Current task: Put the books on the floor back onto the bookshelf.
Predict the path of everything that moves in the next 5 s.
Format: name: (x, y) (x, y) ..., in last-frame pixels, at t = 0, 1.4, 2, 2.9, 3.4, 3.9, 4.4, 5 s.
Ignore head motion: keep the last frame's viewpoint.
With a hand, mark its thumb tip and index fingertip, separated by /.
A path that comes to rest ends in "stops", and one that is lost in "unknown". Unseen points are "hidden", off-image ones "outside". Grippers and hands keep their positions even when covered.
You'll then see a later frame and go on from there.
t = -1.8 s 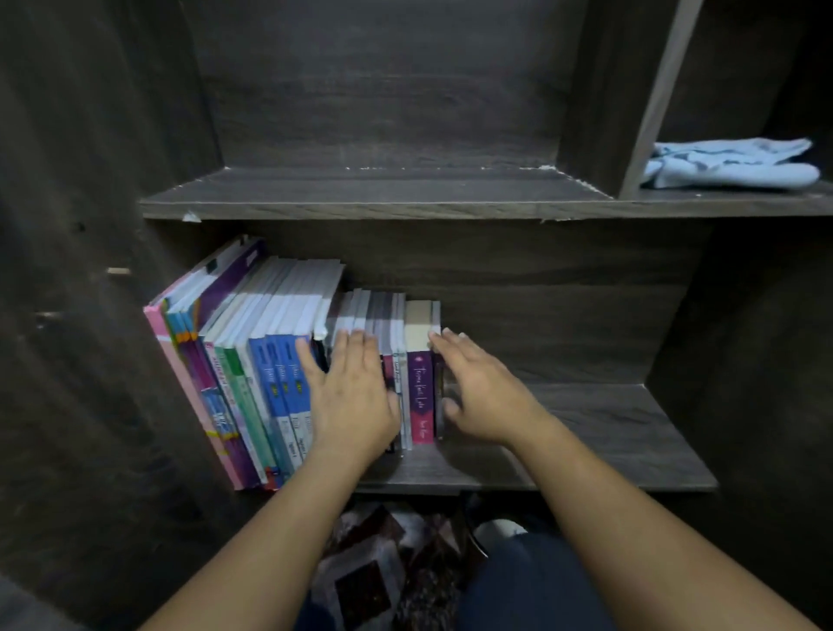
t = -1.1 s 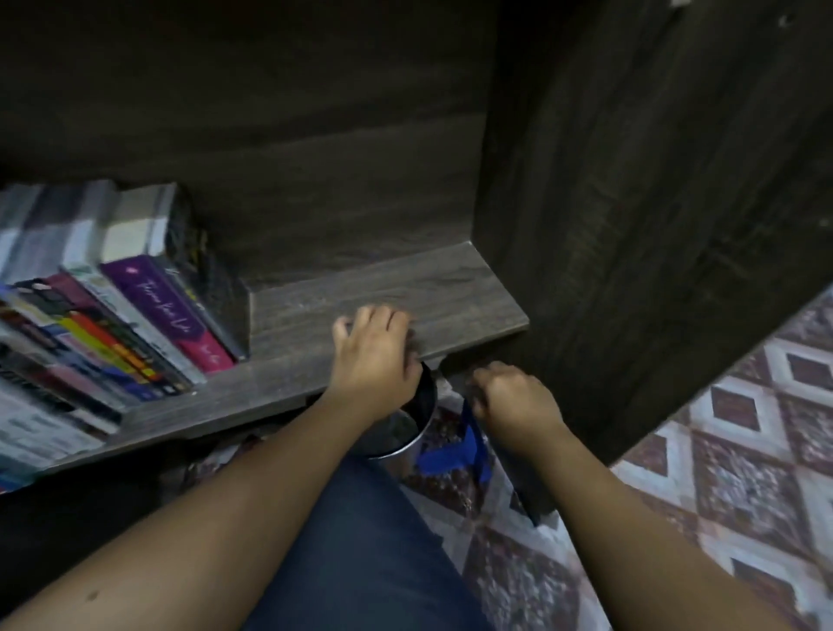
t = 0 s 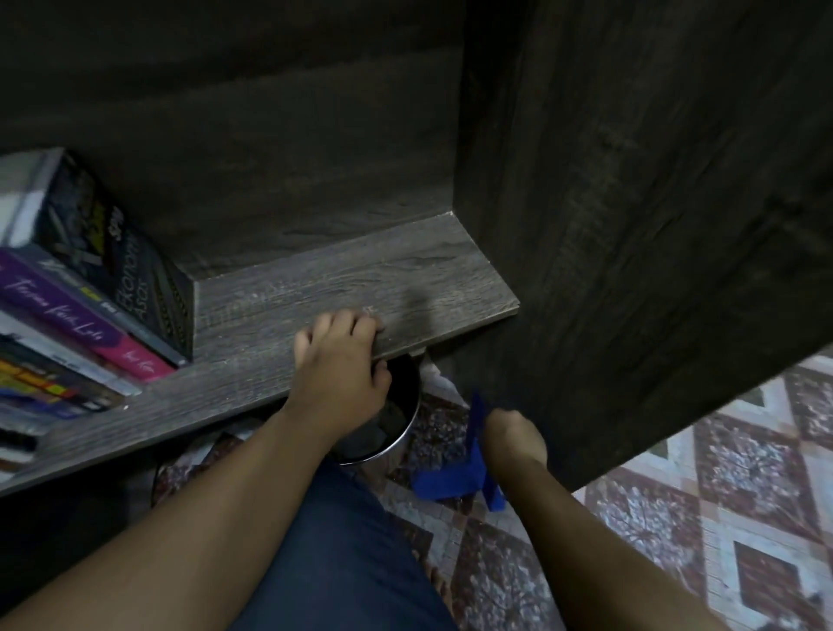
blue metal bookend: (474, 468) (169, 316) (177, 313) (183, 312) (106, 298) hidden hidden hidden
left hand: (386, 359)/(381, 320) outside outside (94, 196)/outside (75, 192)/outside (53, 205)/outside (5, 349)/outside outside
right hand: (491, 428)/(487, 434) (206, 229)/(212, 225) (226, 246)/(202, 161) (229, 238)/(225, 153) (151, 275)/(139, 182) (95, 284)/(98, 201) (84, 317)/(58, 206) (91, 302)/(50, 196)

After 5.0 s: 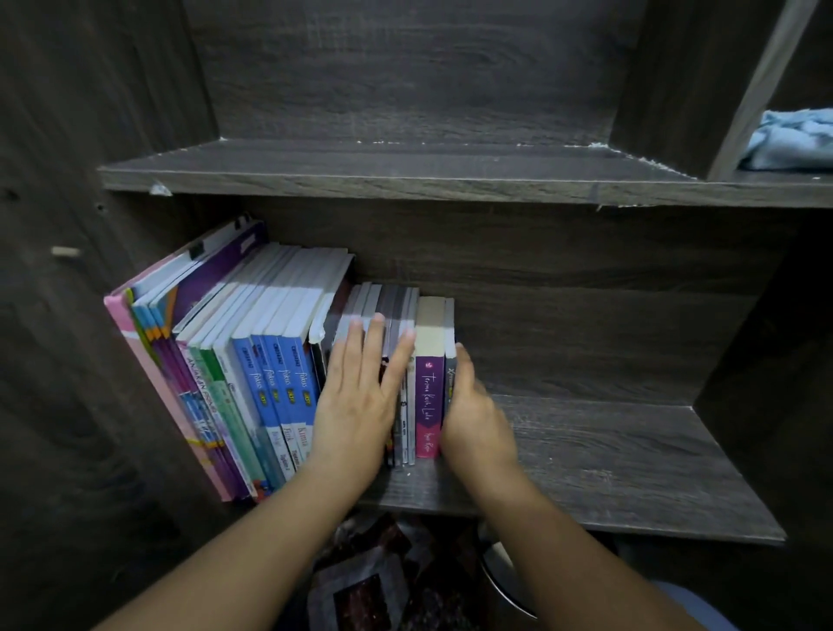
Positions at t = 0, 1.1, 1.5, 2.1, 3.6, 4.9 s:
green and black magazine with red title: hidden (329, 373) (329, 373) hidden (309, 512) (313, 533)
left hand: (380, 406)/(393, 322) (345, 397)/(276, 340) (376, 443)/(334, 367) (370, 420)/(337, 335) (314, 407)/(319, 315) (301, 388)/(327, 341)
right hand: (453, 400)/(467, 334) (416, 406)/(429, 331) (433, 470)/(449, 373) (467, 488)/(470, 381) (361, 405)/(347, 323) (389, 390)/(369, 331)

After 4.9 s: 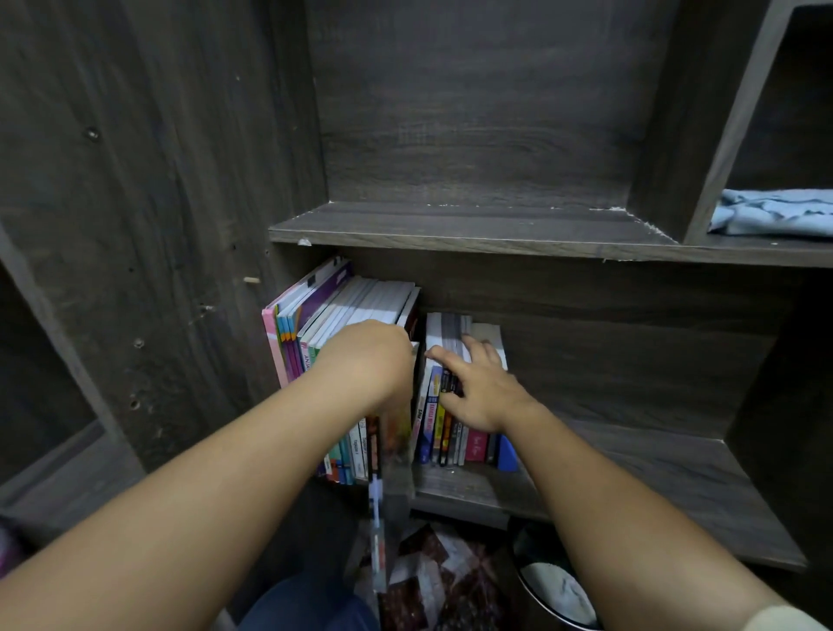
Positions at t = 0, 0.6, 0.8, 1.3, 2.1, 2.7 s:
green and black magazine with red title: (392, 475) (394, 476) (404, 485) (399, 415) (409, 396) (405, 398)
left hand: (386, 377)/(402, 348) (408, 363)/(436, 339) (420, 382)/(446, 355) (393, 322)/(395, 298) (403, 421)/(393, 350) (403, 441)/(342, 338)
right hand: (442, 393)/(429, 346) (446, 393)/(433, 343) (444, 394)/(430, 345) (452, 395)/(427, 347) (463, 419)/(487, 339) (470, 425)/(477, 345)

